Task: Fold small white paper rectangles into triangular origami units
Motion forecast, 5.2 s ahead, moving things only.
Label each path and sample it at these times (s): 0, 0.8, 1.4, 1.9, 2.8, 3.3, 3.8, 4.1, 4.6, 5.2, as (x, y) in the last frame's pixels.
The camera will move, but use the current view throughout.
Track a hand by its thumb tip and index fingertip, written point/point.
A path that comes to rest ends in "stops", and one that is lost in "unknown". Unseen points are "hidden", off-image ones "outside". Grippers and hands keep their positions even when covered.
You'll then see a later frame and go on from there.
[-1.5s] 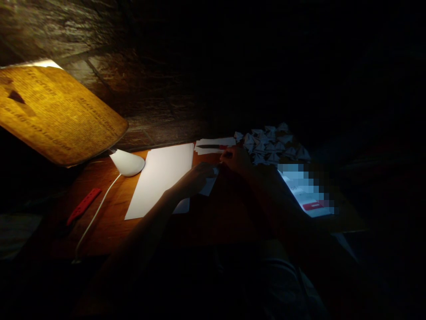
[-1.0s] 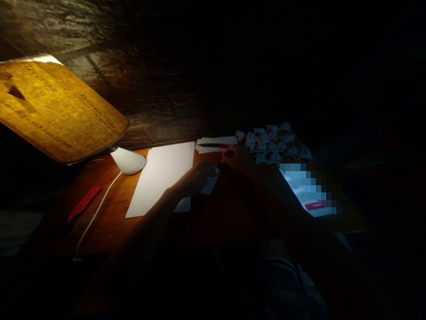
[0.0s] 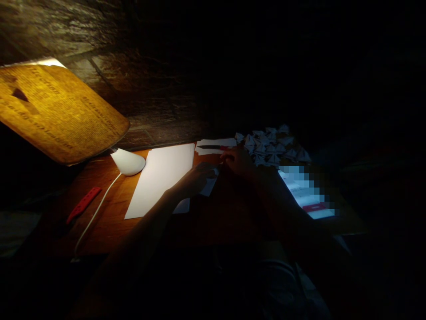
left hand: (202, 179)/(220, 177) (206, 178)/(219, 171) (199, 179)/(218, 168) (200, 182)/(215, 174) (197, 183)/(214, 174) (198, 184)/(212, 173) (198, 183)/(212, 176) (198, 183)/(211, 178) (198, 183)/(212, 177) (194, 176)/(202, 174)
right hand: (227, 160)/(219, 160) (225, 172)/(220, 166) (225, 172)/(220, 164) (224, 172)/(217, 164) (217, 171)/(216, 171) (214, 179)/(216, 171) (214, 178)/(216, 171) (214, 179)/(216, 170) (210, 178)/(214, 174) (210, 175)/(216, 175)

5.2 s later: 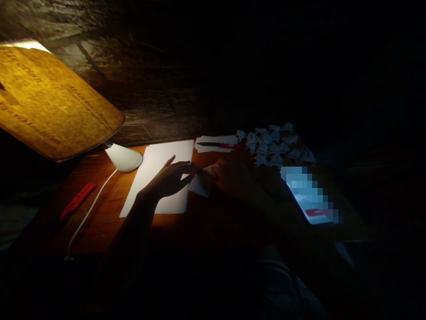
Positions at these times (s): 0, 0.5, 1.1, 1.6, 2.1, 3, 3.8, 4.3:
small white folded paper: (202, 181) (203, 183) (202, 181) (213, 181) (213, 184) (209, 187) (204, 189) (204, 188)
left hand: (192, 175)/(200, 173) (203, 171)/(204, 169) (204, 170)/(200, 170) (210, 178)/(195, 177) (209, 177)/(194, 179) (206, 174)/(194, 178) (204, 175)/(194, 179) (208, 173)/(197, 178)
right hand: (209, 175)/(215, 175) (211, 171)/(213, 171) (211, 169)/(211, 166) (205, 167)/(211, 165) (206, 168)/(210, 166) (203, 165)/(212, 167) (203, 163)/(214, 169) (202, 161)/(214, 169)

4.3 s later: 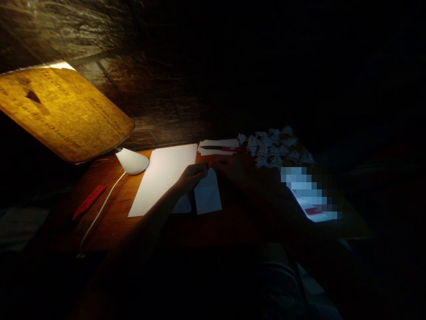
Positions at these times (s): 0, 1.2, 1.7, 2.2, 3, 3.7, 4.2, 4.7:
small white folded paper: (208, 188) (208, 173) (212, 175) (213, 177) (211, 178) (212, 181) (207, 179) (208, 179)
left hand: (212, 174)/(201, 179) (200, 165)/(199, 159) (201, 166)/(199, 166) (201, 168)/(203, 166) (210, 169)/(204, 168) (202, 160)/(196, 172) (209, 166)/(203, 169) (198, 157)/(193, 168)
right hand: (206, 163)/(217, 170) (209, 170)/(207, 169) (212, 169)/(207, 163) (208, 162)/(204, 165) (208, 166)/(212, 169) (206, 168)/(210, 172) (206, 167)/(213, 174) (205, 167)/(214, 171)

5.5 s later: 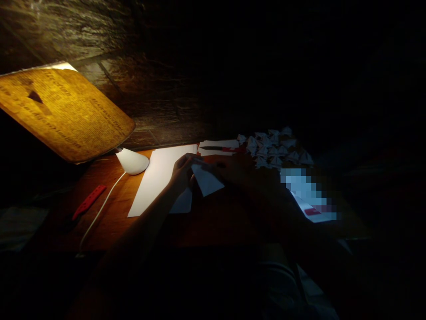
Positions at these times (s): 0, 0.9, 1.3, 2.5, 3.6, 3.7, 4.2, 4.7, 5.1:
small white folded paper: (206, 179) (207, 172) (202, 162) (216, 172) (217, 175) stops
left hand: (196, 156)/(197, 160) (202, 162)/(200, 158) (192, 158)/(189, 154) (208, 166)/(203, 168) (208, 175)/(211, 171) (207, 174)/(210, 171) (206, 175)/(209, 164) (205, 174)/(210, 171) (206, 175)/(210, 172)
right hand: (203, 166)/(212, 173) (204, 167)/(211, 171) (212, 168)/(213, 162) (212, 158)/(218, 163) (217, 167)/(219, 168) (218, 169)/(218, 169) (221, 172)/(218, 173) (216, 170)/(211, 170) (216, 171)/(211, 171)

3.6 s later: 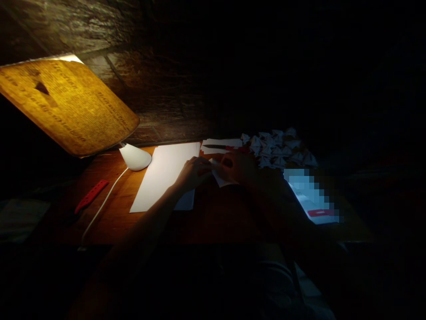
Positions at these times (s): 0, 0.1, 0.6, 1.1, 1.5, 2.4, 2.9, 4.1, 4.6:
right hand: (220, 166)/(222, 166) (221, 168)/(221, 168) (224, 171)/(221, 172) (219, 169)/(214, 168) stops

